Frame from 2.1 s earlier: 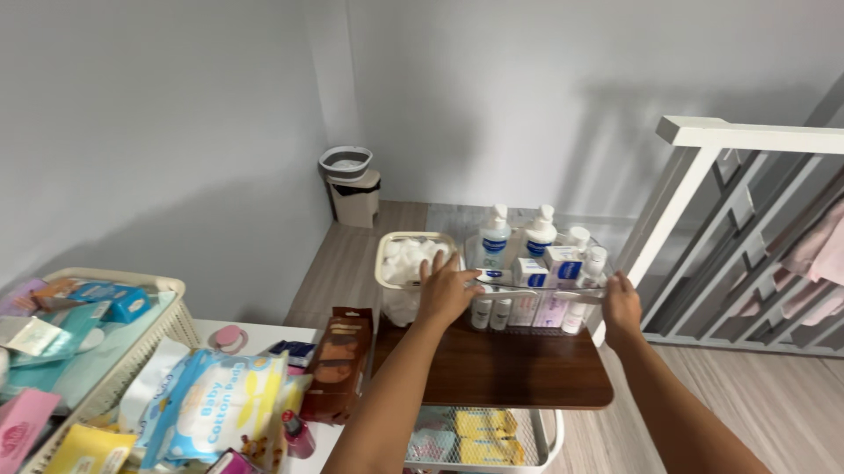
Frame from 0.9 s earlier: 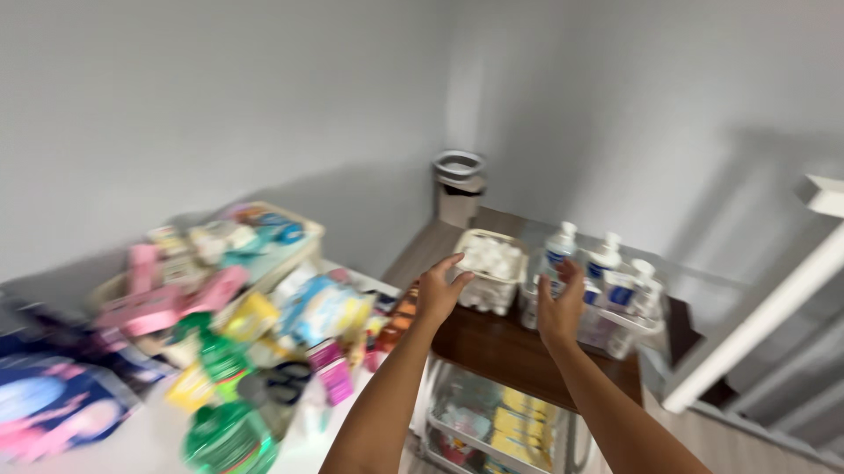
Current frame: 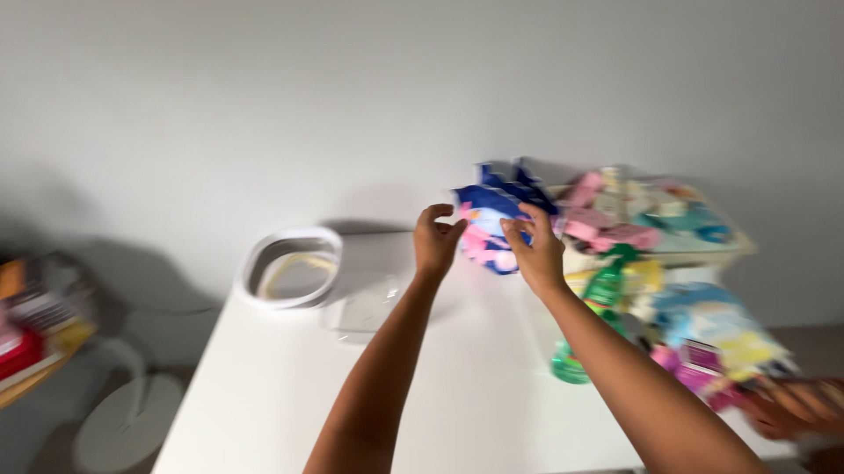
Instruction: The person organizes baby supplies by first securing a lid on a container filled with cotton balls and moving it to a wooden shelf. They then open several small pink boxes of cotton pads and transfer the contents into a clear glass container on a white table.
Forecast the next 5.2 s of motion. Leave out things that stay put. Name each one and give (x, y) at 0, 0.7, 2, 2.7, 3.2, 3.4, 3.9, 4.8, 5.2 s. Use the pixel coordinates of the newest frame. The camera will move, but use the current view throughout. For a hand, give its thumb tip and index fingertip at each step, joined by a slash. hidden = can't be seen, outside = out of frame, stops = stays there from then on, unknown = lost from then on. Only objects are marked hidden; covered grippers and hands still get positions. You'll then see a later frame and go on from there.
clear square container: (365, 309) (355, 314) (369, 308) (383, 300) stops
small pink box with hippo picture: (585, 226) (585, 226) (585, 226) (585, 226) (575, 215) (574, 220) (569, 220) (543, 181) (462, 201)
left hand: (465, 221)/(451, 208) (304, 314)/(298, 313) (347, 334)/(343, 340) (411, 249)/(413, 254) (561, 233)/(561, 217) (560, 233)/(565, 217) (558, 232)/(559, 228) (525, 191)/(510, 184) (445, 228)/(426, 214)
right hand: (505, 225)/(521, 206) (384, 309)/(403, 301) (400, 297)/(404, 303) (461, 229)/(462, 235) (584, 235)/(588, 208) (577, 250)/(584, 216) (576, 252)/(575, 217) (568, 163)/(549, 179) (493, 181)/(468, 185)

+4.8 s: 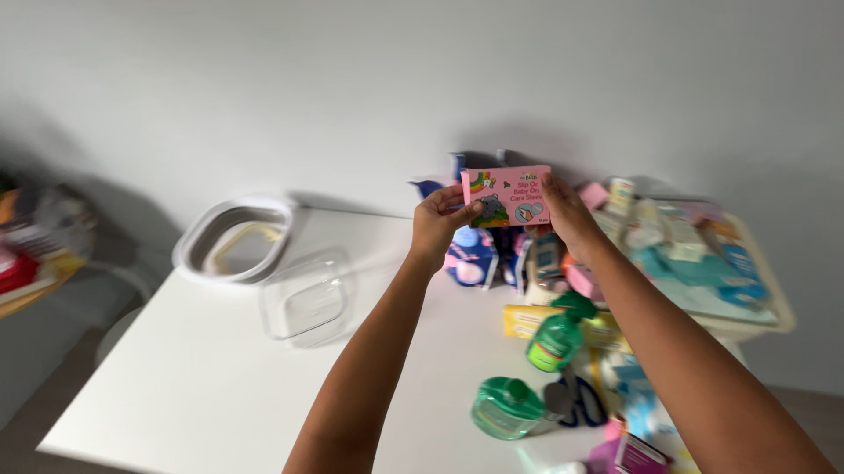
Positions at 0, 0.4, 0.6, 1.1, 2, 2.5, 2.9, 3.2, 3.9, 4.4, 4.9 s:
small pink box with hippo picture: (508, 196) (394, 210) (353, 220) (338, 231) (347, 218) (349, 219) (350, 221) (357, 211) (351, 214) (318, 213) (320, 232)
left hand: (480, 206)/(470, 192) (373, 237)/(354, 217) (332, 254)/(303, 236) (315, 256)/(293, 234) (337, 236)/(306, 196) (346, 234)/(312, 195) (337, 230)/(328, 198) (319, 229)/(300, 190) (330, 227)/(317, 200) (315, 224)/(312, 211) (310, 238)/(315, 221)
right hand: (547, 177)/(529, 190) (425, 193)/(410, 189) (374, 207)/(364, 199) (356, 225)/(355, 214) (348, 246)/(365, 229) (345, 253)/(360, 231) (351, 248)/(368, 223) (371, 225)/(373, 216) (379, 218)/(366, 221) (336, 211)/(340, 204) (305, 192)/(300, 183)

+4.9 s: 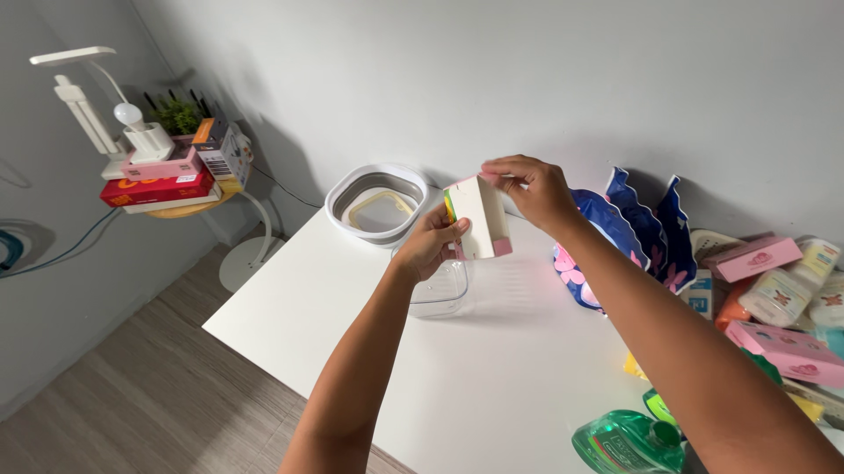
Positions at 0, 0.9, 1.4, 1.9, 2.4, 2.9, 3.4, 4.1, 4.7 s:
small pink box with hippo picture: (477, 217) (448, 195) (432, 186) (440, 191) (435, 194) (401, 197) (369, 198) (339, 219) (350, 221)
clear sachet with white pad: hidden hidden hidden hidden hidden (423, 186) (394, 174) (425, 259) (423, 254)
left hand: (469, 221)/(471, 205) (434, 198)/(432, 182) (418, 197)/(416, 181) (427, 199)/(422, 178) (425, 202)/(415, 180) (389, 204)/(379, 186) (354, 207)/(347, 190) (325, 226)/(321, 215) (336, 226)/(332, 217)
right hand: (488, 177)/(484, 167) (470, 183)/(477, 171) (473, 211)/(473, 199) (462, 195)/(469, 189) (465, 207)/(469, 188) (441, 192)/(441, 189) (425, 184)/(424, 180) (448, 250)/(443, 246) (440, 249)/(435, 245)

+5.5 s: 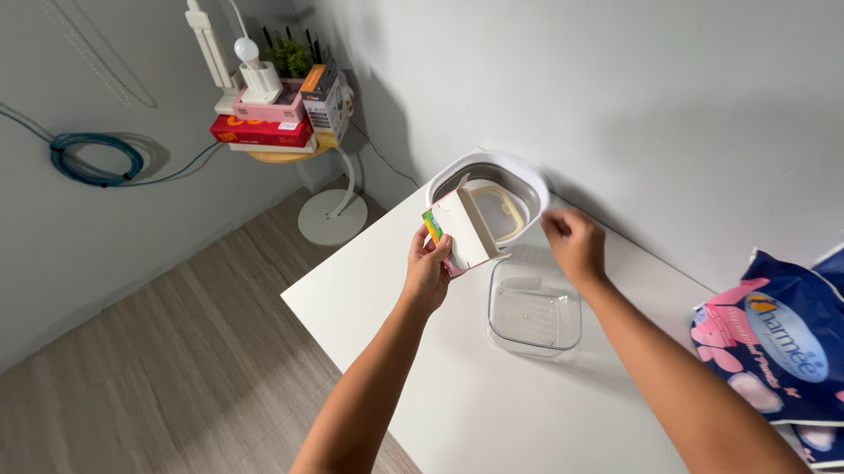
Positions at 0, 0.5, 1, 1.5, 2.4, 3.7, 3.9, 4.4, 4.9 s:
small pink box with hippo picture: (459, 230) (473, 225) (474, 227) (478, 237) (456, 246) stops
clear sachet with white pad: hidden (504, 215) (504, 218) (516, 227) (536, 285) (517, 292) (513, 292) (512, 297) (514, 305)
left hand: (446, 237)/(437, 221) (460, 233)/(450, 214) (464, 234)/(452, 214) (468, 245)/(456, 226) (444, 253)/(437, 240) stops
right hand: (546, 220)/(550, 217) (500, 230)/(500, 218) (502, 243)/(501, 234) (525, 234)/(528, 224) (556, 280)/(552, 270) (540, 293)/(557, 279) (528, 304)/(544, 302) stops

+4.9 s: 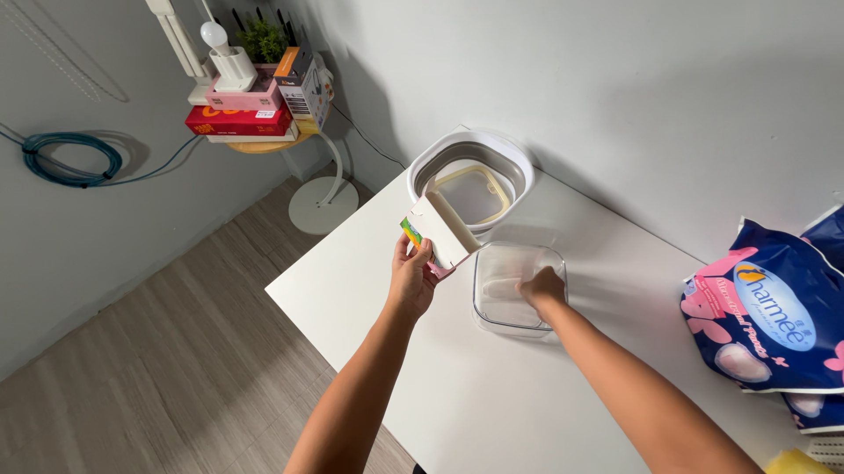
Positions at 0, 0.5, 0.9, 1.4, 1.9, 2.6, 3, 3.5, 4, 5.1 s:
small pink box with hippo picture: (439, 233) (454, 226) (457, 222) (462, 223) (460, 228) (434, 238) (431, 237) (438, 219) (474, 231) (502, 248)
clear sachet with white pad: hidden hidden hidden hidden (521, 197) (500, 288) (501, 292) (504, 305) stops
left hand: (426, 239)/(418, 226) (441, 235)/(435, 211) (448, 232)/(441, 203) (453, 231)/(443, 197) (443, 239)/(433, 209) (420, 248)/(415, 221) (416, 247)/(410, 222) (430, 234)/(407, 207) (460, 238)/(437, 189) (465, 209)/(469, 196)
right hand: (518, 286)/(539, 277) (482, 228)/(487, 214) (488, 241)/(490, 217) (494, 248)/(492, 233) (548, 208)/(548, 206) (516, 281)/(520, 281) (514, 279)/(512, 266) (480, 261)/(489, 215) (508, 259)/(509, 227) (546, 224)/(537, 226)

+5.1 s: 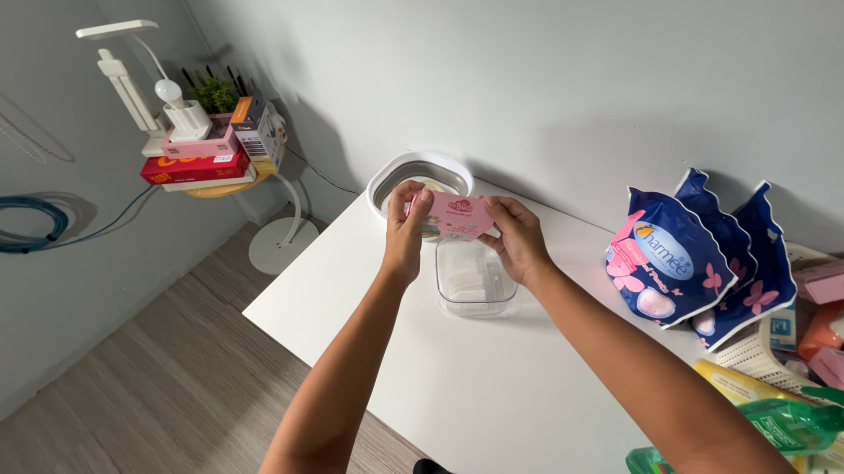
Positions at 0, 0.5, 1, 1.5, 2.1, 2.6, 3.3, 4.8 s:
small pink box with hippo picture: (455, 215) (501, 241) (650, 317) (656, 387) (649, 386) (669, 398) stops
small pink box with hippo picture: (823, 280) (823, 280) (823, 280) (823, 280) (823, 280) outside (835, 255) (530, 221)
left hand: (424, 195)/(426, 187) (481, 209)/(474, 212) (626, 297)/(621, 288) (641, 370)/(619, 367) (636, 350)/(616, 332) (814, 304)/(829, 293) (820, 276)/(810, 254) (507, 209)/(486, 209)
right hand: (489, 200)/(483, 204) (527, 228)/(526, 221) (681, 327)/(695, 303) outside outside outside outside (581, 223)/(574, 213)

